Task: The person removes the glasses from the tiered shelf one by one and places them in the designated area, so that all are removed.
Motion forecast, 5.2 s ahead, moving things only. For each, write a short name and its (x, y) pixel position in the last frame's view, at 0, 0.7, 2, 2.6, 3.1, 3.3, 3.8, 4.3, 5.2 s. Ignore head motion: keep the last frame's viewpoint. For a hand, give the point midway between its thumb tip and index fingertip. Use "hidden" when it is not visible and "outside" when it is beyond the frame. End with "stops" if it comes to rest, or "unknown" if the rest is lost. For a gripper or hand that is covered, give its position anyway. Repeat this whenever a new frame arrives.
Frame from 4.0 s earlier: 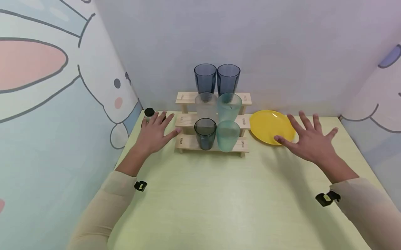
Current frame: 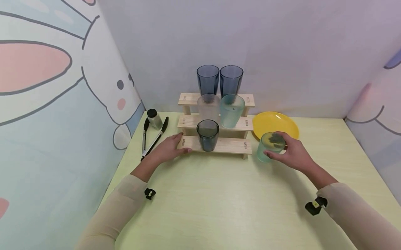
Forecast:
dark smoky glass: (208, 135) (208, 135) (208, 135) (208, 135) (208, 135) (208, 135) (212, 138) (225, 138) (271, 126)
right hand: (273, 144) (270, 137) (224, 136) (208, 134) (205, 131) (204, 132) (206, 135) (219, 137) (269, 122)

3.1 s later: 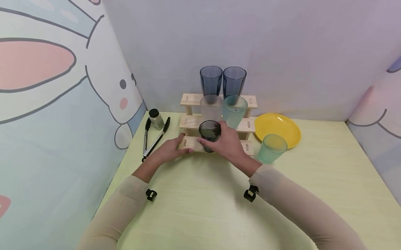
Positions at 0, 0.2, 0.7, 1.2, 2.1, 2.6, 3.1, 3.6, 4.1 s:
dark smoky glass: (210, 135) (210, 135) (213, 139) (227, 139) (275, 128) (305, 125) (309, 139) (300, 150) (298, 151)
right hand: (207, 132) (207, 132) (208, 136) (222, 138) (272, 124) (305, 121) (308, 135) (299, 146) (297, 147)

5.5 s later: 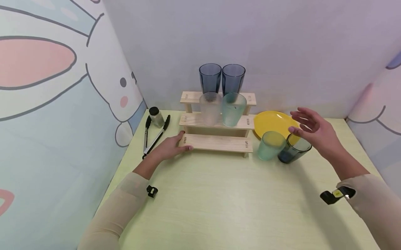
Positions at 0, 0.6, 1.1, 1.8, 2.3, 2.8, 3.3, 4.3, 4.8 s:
tall pale green frosted glass: (233, 109) (233, 109) (233, 109) (234, 110) (233, 109) (236, 110) (245, 109) (291, 108) (314, 113)
right hand: (298, 119) (265, 109) (243, 106) (234, 103) (232, 102) (234, 101) (243, 100) (291, 101) (315, 108)

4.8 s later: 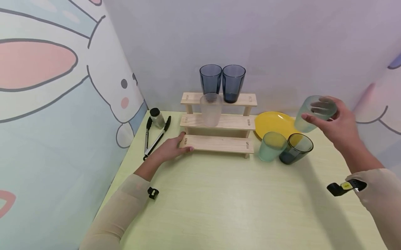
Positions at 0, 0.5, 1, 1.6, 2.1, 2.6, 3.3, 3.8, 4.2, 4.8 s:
tall pale green frosted glass: (315, 113) (323, 124) (326, 138) (320, 149) (319, 150) (314, 153) stops
right hand: (316, 108) (326, 119) (327, 136) (321, 147) (321, 149) (328, 140) (317, 115) (282, 106) (256, 107) (227, 111)

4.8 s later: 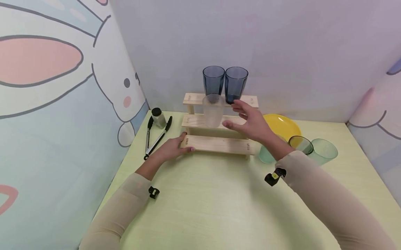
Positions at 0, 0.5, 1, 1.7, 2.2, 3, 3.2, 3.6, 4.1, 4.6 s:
clear frosted glass: (214, 110) (214, 110) (213, 109) (214, 109) (215, 112) (230, 130) (235, 137) (246, 149) (265, 163) (276, 169)
right hand: (230, 112) (215, 108) (211, 102) (210, 102) (211, 106) (227, 127) (231, 135) (242, 148) (261, 163) (273, 169)

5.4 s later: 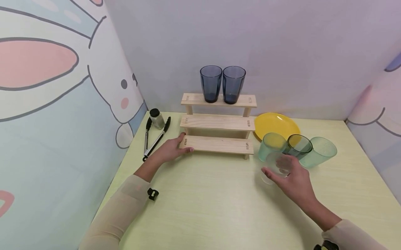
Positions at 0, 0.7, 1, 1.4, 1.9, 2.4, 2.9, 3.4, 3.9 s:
right hand: (275, 165) (276, 164) (279, 165) (285, 160) (293, 132) (278, 106) (260, 89) (246, 79) (237, 72)

